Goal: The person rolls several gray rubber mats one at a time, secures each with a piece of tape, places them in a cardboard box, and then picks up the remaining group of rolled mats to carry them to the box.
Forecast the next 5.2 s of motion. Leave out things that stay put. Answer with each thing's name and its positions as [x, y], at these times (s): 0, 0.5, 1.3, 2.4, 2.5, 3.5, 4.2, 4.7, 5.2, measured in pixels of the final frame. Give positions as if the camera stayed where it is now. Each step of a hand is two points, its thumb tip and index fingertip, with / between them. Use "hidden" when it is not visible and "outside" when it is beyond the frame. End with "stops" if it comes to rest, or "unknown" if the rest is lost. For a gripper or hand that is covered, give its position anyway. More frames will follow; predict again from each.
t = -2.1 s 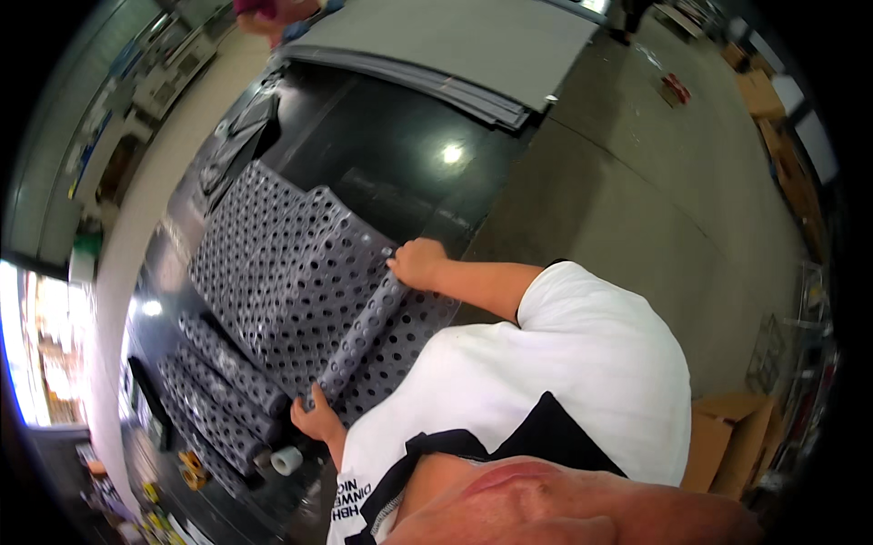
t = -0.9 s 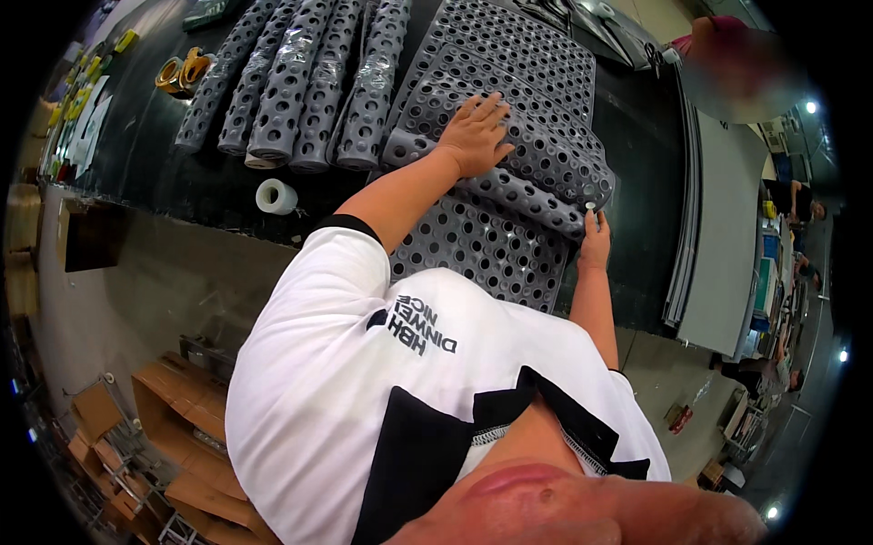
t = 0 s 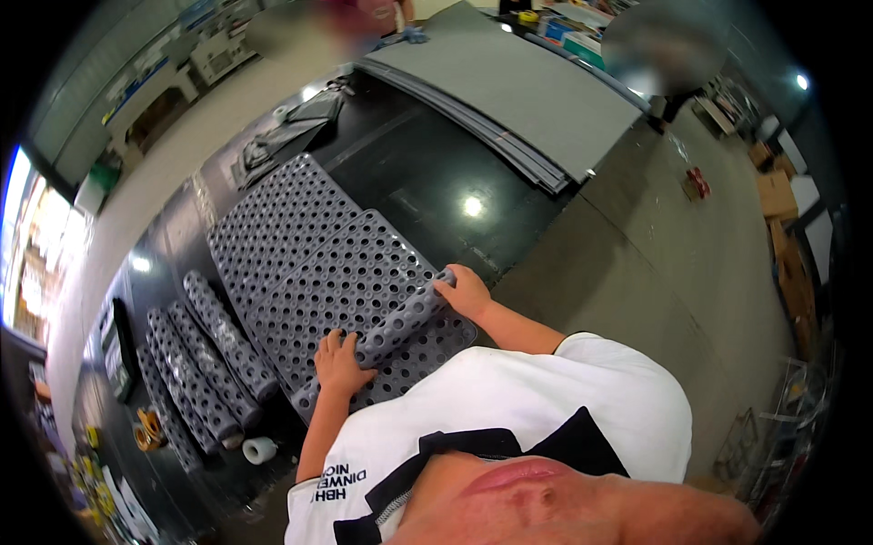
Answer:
gray perforated rubber mat: [389, 324] [374, 336] [345, 294] [365, 351] [366, 347] [371, 328] [377, 333] [347, 313] [370, 323]
roll of clear tape: [259, 450] [259, 450] [259, 450] [262, 446] [268, 447] [316, 291] [320, 296] [320, 296] [328, 300]
left hand: [371, 372]/[348, 338] [303, 390]/[283, 396] [316, 292]/[287, 274] [255, 445]/[245, 437] [258, 446]/[246, 437] [309, 303]/[299, 292] [356, 334]/[354, 318] [330, 322]/[297, 313] [332, 295]/[320, 294]
right hand: [434, 283]/[445, 269] [438, 272]/[444, 280] [394, 233]/[411, 240] [378, 339]/[370, 319] [376, 338]/[370, 319] [363, 331]/[360, 322] [385, 335]/[365, 321] [366, 313]/[340, 288] [376, 323]/[364, 310]

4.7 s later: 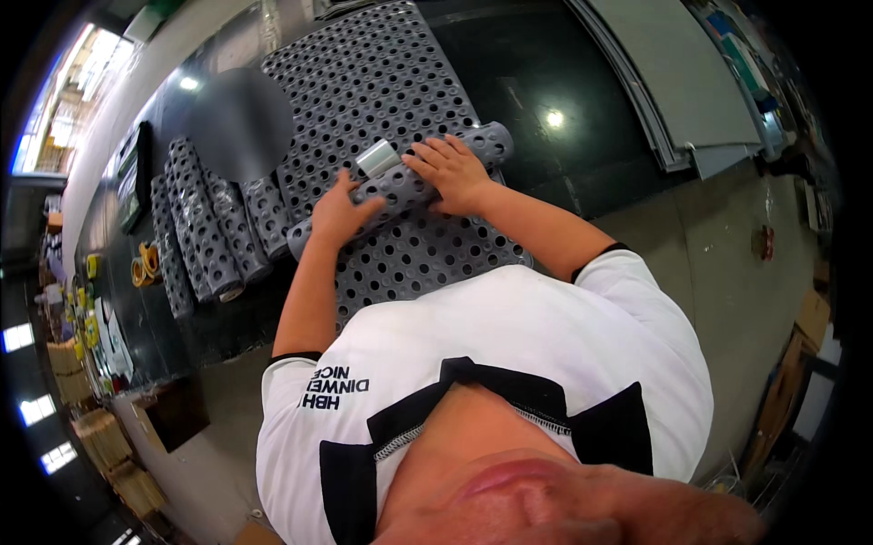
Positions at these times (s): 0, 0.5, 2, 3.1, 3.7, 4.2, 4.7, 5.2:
gray perforated rubber mat: [402, 188] [426, 207] [400, 201] [439, 109] [249, 171] [223, 192] stops
gray perforated rubber mat: [375, 123] [375, 123] [375, 123] [375, 123] [375, 123] [375, 123] [385, 175] [387, 171]
roll of clear tape: [378, 159] [386, 165] [396, 257] [385, 229] [248, 310] stops
left hand: [379, 191]/[344, 167] [392, 162]/[378, 155] [401, 259]/[388, 210] [396, 211]/[394, 211] [275, 306]/[270, 301] [279, 309]/[267, 295] [349, 286]/[314, 265] [347, 276]/[311, 258]
right hand: [424, 195]/[406, 158] [430, 209]/[423, 189] [447, 205]/[450, 156] [395, 108]/[410, 92] [276, 165]/[231, 172] [311, 181]/[289, 152] [476, 174]/[499, 157] [476, 163]/[490, 139]

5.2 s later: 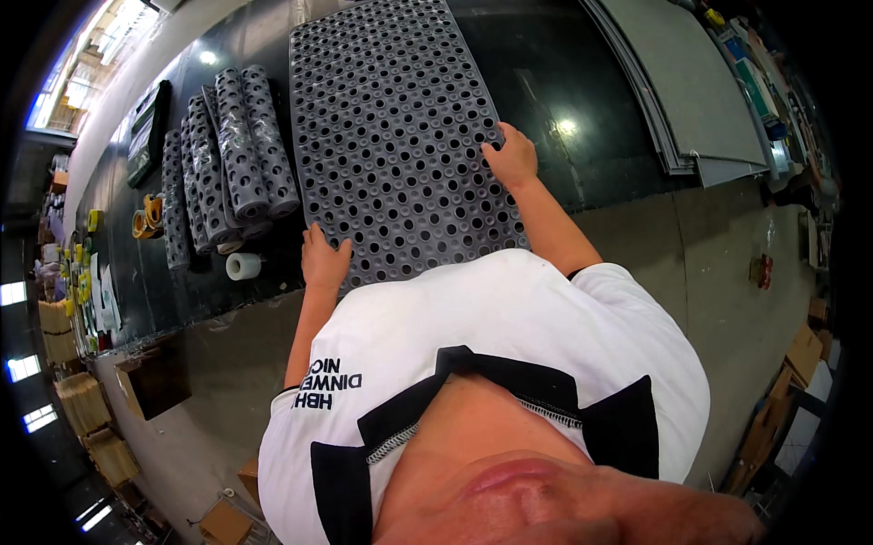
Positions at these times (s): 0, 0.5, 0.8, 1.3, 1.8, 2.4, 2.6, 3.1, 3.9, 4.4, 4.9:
gray perforated rubber mat: [398, 147] [398, 145] [410, 53] [407, 89] [413, 116] [411, 119] [418, 118] [412, 120] [409, 120] [407, 121] [412, 113]
left hand: [347, 243]/[313, 223] [310, 185]/[315, 189] outside [294, 145]/[288, 150] [361, 234]/[358, 218] [363, 197]/[361, 193] [376, 206]/[378, 202] [381, 220]/[376, 209] [355, 183]/[344, 180] [355, 179]/[342, 166] [354, 162]/[347, 160]
right hand: [485, 145]/[501, 124] [473, 202]/[490, 160] [509, 104]/[513, 93] [481, 154]/[466, 143] [471, 202]/[470, 198] [479, 193]/[470, 178] [484, 191]/[475, 177] [491, 188]/[482, 176] [470, 160]/[482, 147] [467, 149]/[471, 133] [461, 149]/[468, 136]

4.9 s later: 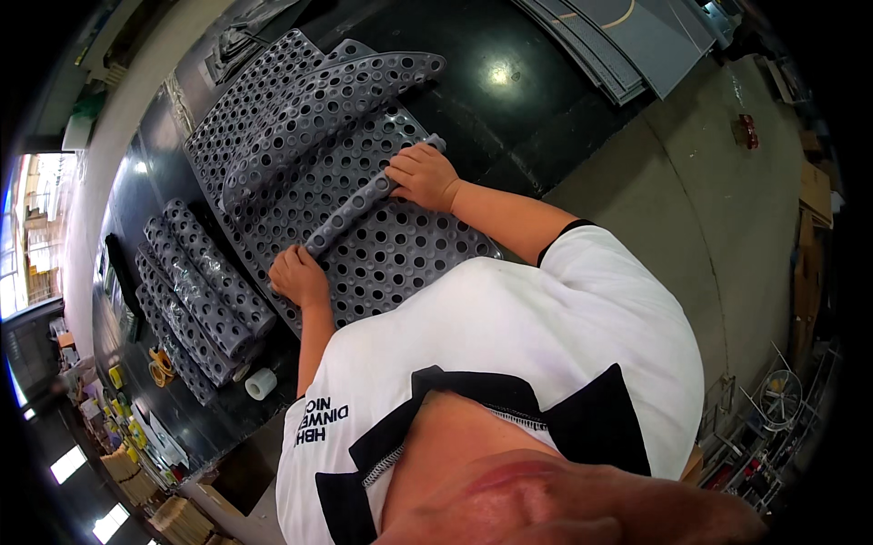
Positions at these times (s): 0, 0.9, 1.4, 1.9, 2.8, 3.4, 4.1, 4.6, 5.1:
gray perforated rubber mat: [331, 170] [322, 131] [298, 136] [352, 199] [357, 207] [348, 216] [350, 193] [363, 178] [351, 178]
left hand: [303, 248]/[296, 247] [299, 203]/[281, 197] [262, 236]/[248, 221] [366, 276]/[330, 257] [327, 291]/[311, 281] [330, 298]/[289, 300] [336, 224]/[310, 208] [313, 195]/[282, 177] [341, 223]/[314, 200]
right hand: [391, 191]/[392, 175] [354, 168]/[350, 139] [353, 148]/[339, 133] [430, 256]/[405, 227] [450, 231]/[444, 200] [482, 200]/[482, 177] [453, 161]/[454, 143] [427, 152]/[435, 140] [416, 133]/[430, 119]

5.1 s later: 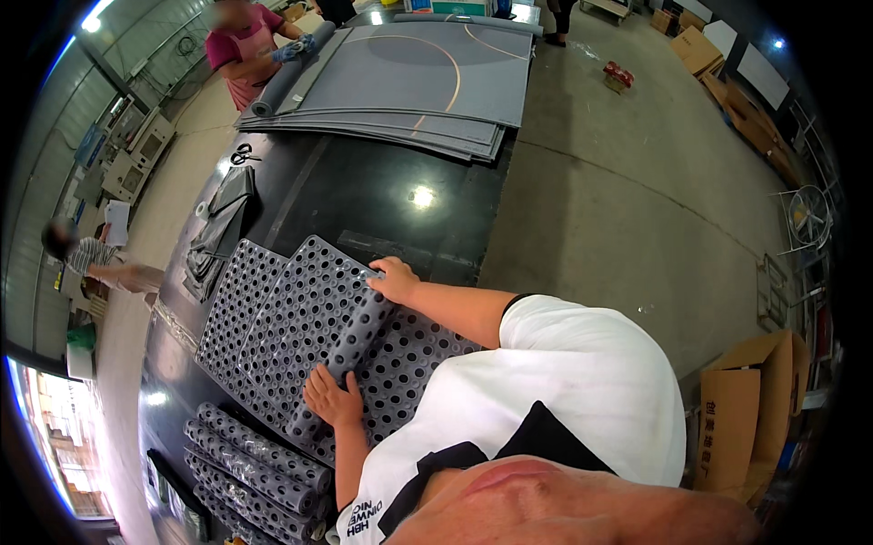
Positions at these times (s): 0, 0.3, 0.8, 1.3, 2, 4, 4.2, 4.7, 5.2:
gray perforated rubber mat: [338, 338] [331, 331] [318, 332] [403, 378] [381, 379] [385, 373] [400, 385] [394, 385] [390, 388]
left hand: [347, 375]/[318, 366] [317, 350]/[296, 345] [332, 369]/[306, 346] [419, 409]/[390, 387] [345, 449]/[327, 457] [386, 427]/[352, 401] [400, 431]/[367, 406] [397, 429]/[365, 402] [399, 421]/[367, 403]
right hand: [367, 281]/[373, 266] [354, 278]/[362, 265] [351, 267]/[365, 266] [430, 297]/[424, 281] [407, 289]/[404, 286] [412, 368]/[379, 366] [425, 376]/[389, 373] [396, 406]/[381, 386] [391, 395]/[383, 376]

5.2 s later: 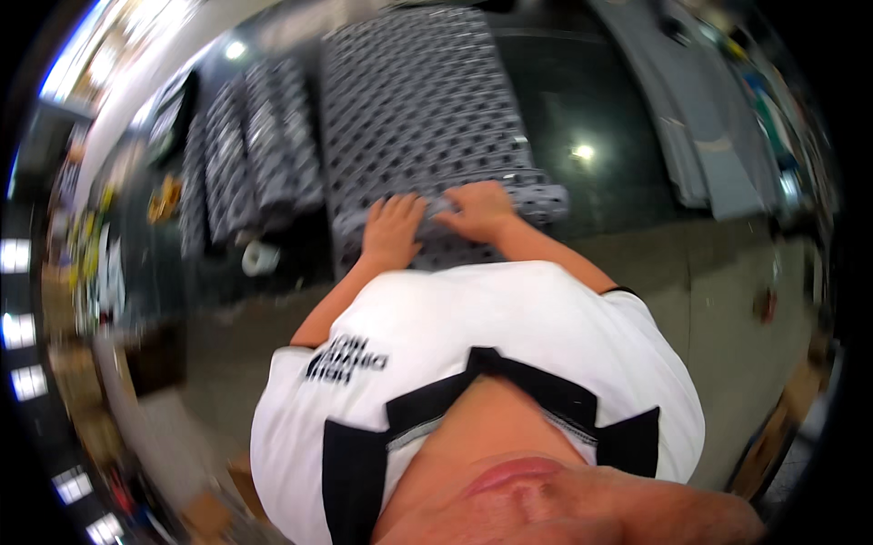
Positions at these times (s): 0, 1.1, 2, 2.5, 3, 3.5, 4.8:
gray perforated rubber mat: [447, 214] [447, 221] [473, 219] [474, 223] [473, 225] [450, 198] [441, 180]
roll of clear tape: [261, 258] [386, 169] [440, 150] [437, 162] [438, 160] [438, 160] [429, 222]
left hand: [417, 242]/[420, 202] [371, 176]/[381, 158] [432, 179]/[438, 172] [443, 203]/[442, 198] [443, 205]/[439, 197] [425, 206]/[409, 183] [433, 226]/[422, 178]
right hand: [443, 218]/[454, 201] [455, 205]/[463, 170] [448, 222]/[452, 215] [454, 244]/[447, 226] [461, 247]/[452, 230] [451, 213]/[448, 186] [462, 203]/[450, 162]

